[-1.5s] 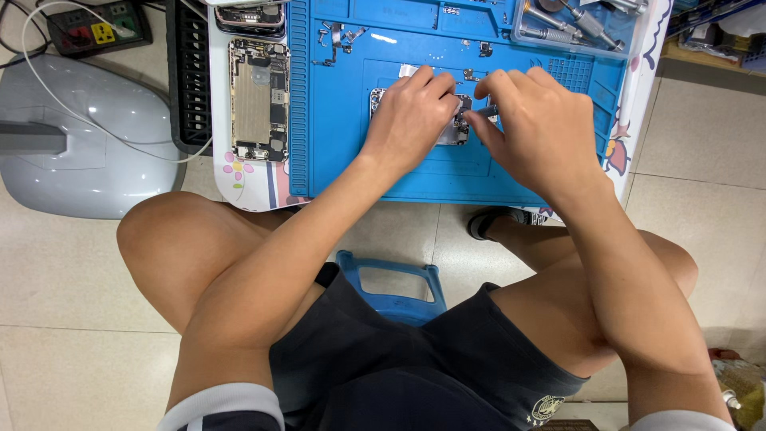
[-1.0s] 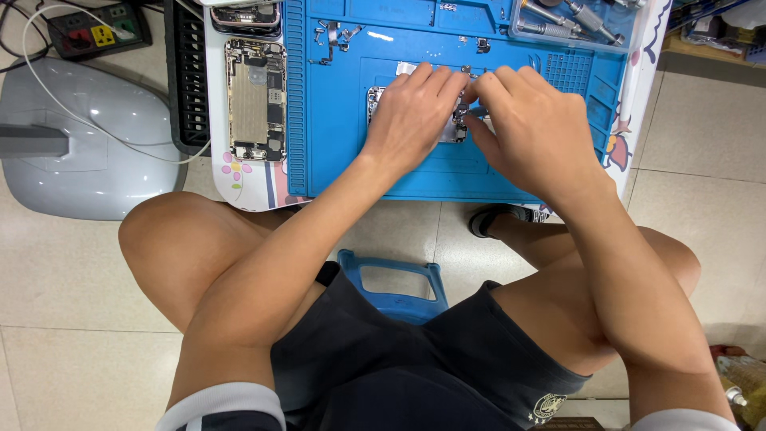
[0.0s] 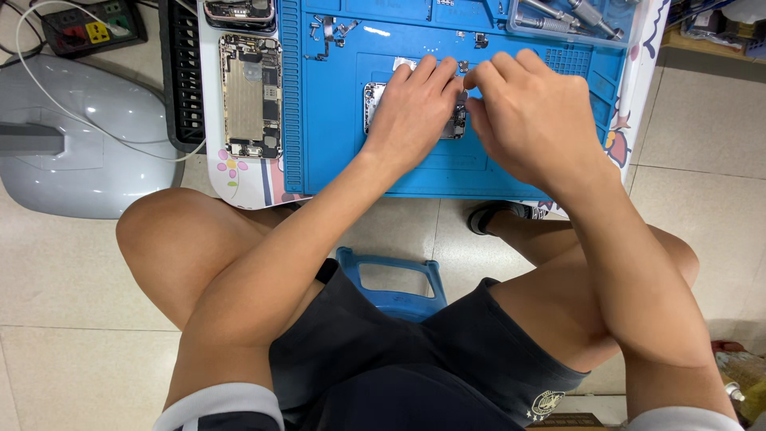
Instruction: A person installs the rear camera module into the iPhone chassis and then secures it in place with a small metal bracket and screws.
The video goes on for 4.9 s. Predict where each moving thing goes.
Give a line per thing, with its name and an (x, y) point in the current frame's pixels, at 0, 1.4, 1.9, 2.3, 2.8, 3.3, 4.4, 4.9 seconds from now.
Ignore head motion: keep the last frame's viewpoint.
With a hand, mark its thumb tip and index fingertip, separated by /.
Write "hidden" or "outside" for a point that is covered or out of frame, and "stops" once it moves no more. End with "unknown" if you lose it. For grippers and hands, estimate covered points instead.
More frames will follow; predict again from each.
right hand: (473, 94)/(478, 84) (483, 98)/(479, 84) (469, 88)/(481, 102) (475, 104)/(467, 88) (487, 111)/(473, 91) (473, 107)/(480, 81) (485, 111)/(482, 87) (481, 108)/(480, 90)

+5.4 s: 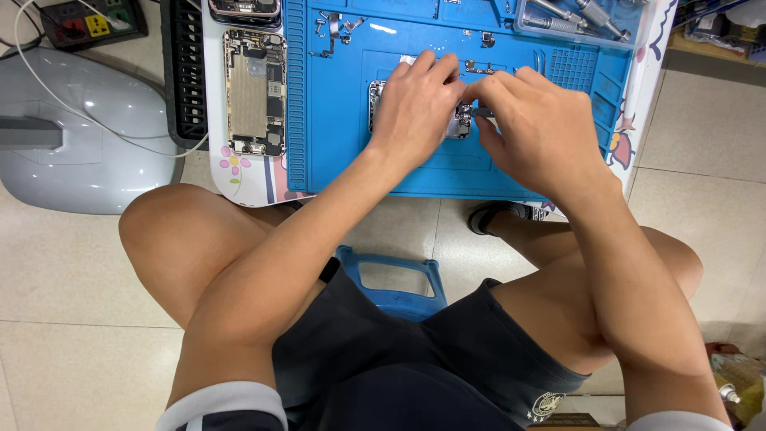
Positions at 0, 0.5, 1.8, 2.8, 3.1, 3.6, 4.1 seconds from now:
left hand: (438, 96)/(447, 99) (438, 94)/(444, 99) (454, 94)/(452, 99) (443, 93)/(448, 100) (444, 99)/(450, 100) stops
right hand: (491, 108)/(478, 100) (488, 100)/(473, 100) (492, 102)/(480, 85) (476, 100)/(477, 94) (478, 93)/(489, 96) (477, 96)/(490, 107) (479, 97)/(494, 107)

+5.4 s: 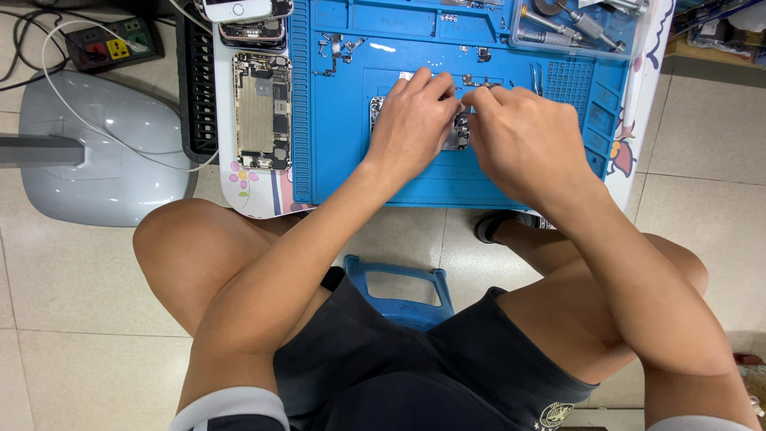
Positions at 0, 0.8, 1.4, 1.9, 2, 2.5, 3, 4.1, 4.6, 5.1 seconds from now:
light blue precision screwdriver: hidden hidden (556, 115) (606, 144) (601, 138) (583, 127) (582, 129) (583, 124) (603, 112) outside
open silver iPhone chassis: (420, 123) (422, 123) (419, 122) (423, 121) (427, 122) (436, 116) (436, 112) (430, 122) (434, 126) (491, 142)
left hand: (448, 110)/(445, 115) (449, 111)/(451, 108) (435, 107)/(455, 106) (448, 155)/(459, 106) (446, 153)/(459, 103) (456, 135)/(453, 119) (458, 124)/(453, 110) (445, 150)/(453, 116) (445, 145)/(450, 118) (427, 89)/(424, 93)
right hand: (477, 111)/(477, 106) (481, 104)/(477, 93) (554, 97)/(547, 76) (597, 136)/(602, 131) (596, 131)/(596, 127) (580, 116)/(579, 113) (583, 117)/(577, 117) (578, 113)/(574, 110) (586, 104)/(604, 102) outside/(750, 80)

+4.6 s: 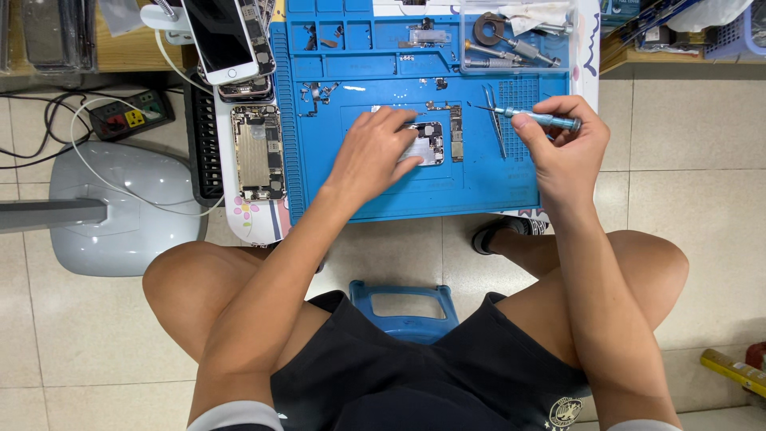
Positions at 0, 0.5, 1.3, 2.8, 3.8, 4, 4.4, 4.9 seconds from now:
light blue precision screwdriver: (535, 117) (669, 103) outside (673, 193) (655, 188) (654, 191) (646, 201) (690, 196)
open silver iPhone chassis: (400, 146) (439, 158) stops
left hand: (415, 162)/(415, 138) (382, 116)/(379, 119) (236, 203)/(236, 202) (319, 205)/(326, 202) (486, 378)/(494, 387) (484, 386)/(496, 397) (457, 396)/(486, 387) (474, 398)/(499, 394)
right hand: (520, 113)/(535, 109) (692, 87)/(627, 77) outside (678, 176)/(651, 177) (655, 171)/(638, 173) (655, 173)/(639, 174) (648, 182)/(638, 188) (703, 163)/(643, 156)

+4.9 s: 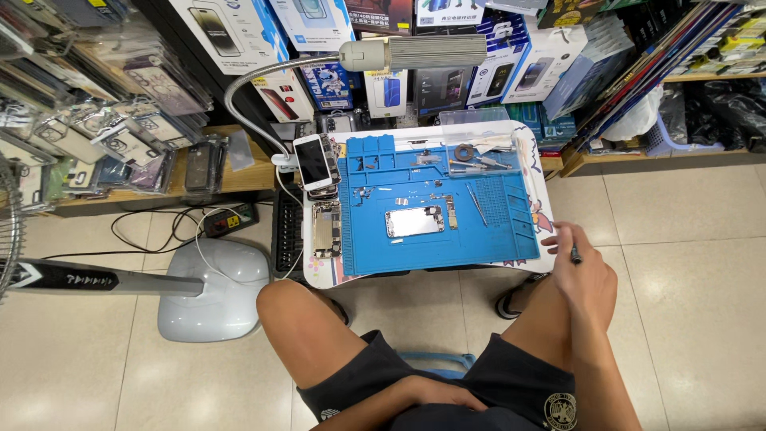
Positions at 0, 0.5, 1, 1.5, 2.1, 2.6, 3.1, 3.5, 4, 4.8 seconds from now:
light blue precision screwdriver: (573, 250) (527, 168) (532, 158) (531, 175) (515, 186) (512, 192) (491, 184) (486, 183) stops
left hand: (476, 421)/(498, 425) (436, 262)/(438, 260) (463, 229)/(458, 232) (461, 241)/(458, 245) (470, 236)/(469, 239) (457, 205)/(461, 212) (450, 192)/(455, 194) stops
right hand: (567, 230)/(550, 232) (515, 147)/(503, 165) (522, 140)/(514, 153) (519, 156)/(513, 169) (497, 169)/(493, 183) (494, 177)/(491, 186) (475, 179)/(471, 186) (465, 181)/(467, 187) stops

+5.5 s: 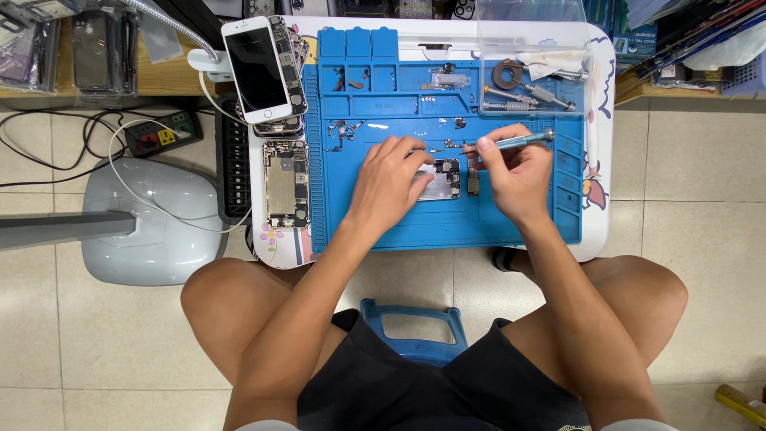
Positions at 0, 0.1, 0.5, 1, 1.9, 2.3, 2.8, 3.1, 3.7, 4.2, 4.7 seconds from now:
light blue precision screwdriver: (510, 142) (491, 151) (475, 159) (472, 160) (472, 157) (473, 158) (471, 157) (467, 160) (463, 162) stops
left hand: (428, 177)/(429, 166) (426, 189)/(428, 175) stops
right hand: (476, 136)/(478, 144) (467, 147)/(470, 154) (450, 161)/(453, 165) (451, 162)/(455, 166) (450, 160)/(453, 163) (451, 161)/(454, 164) (451, 160)/(454, 162) (448, 163)/(453, 164) (444, 164)/(448, 164) stops

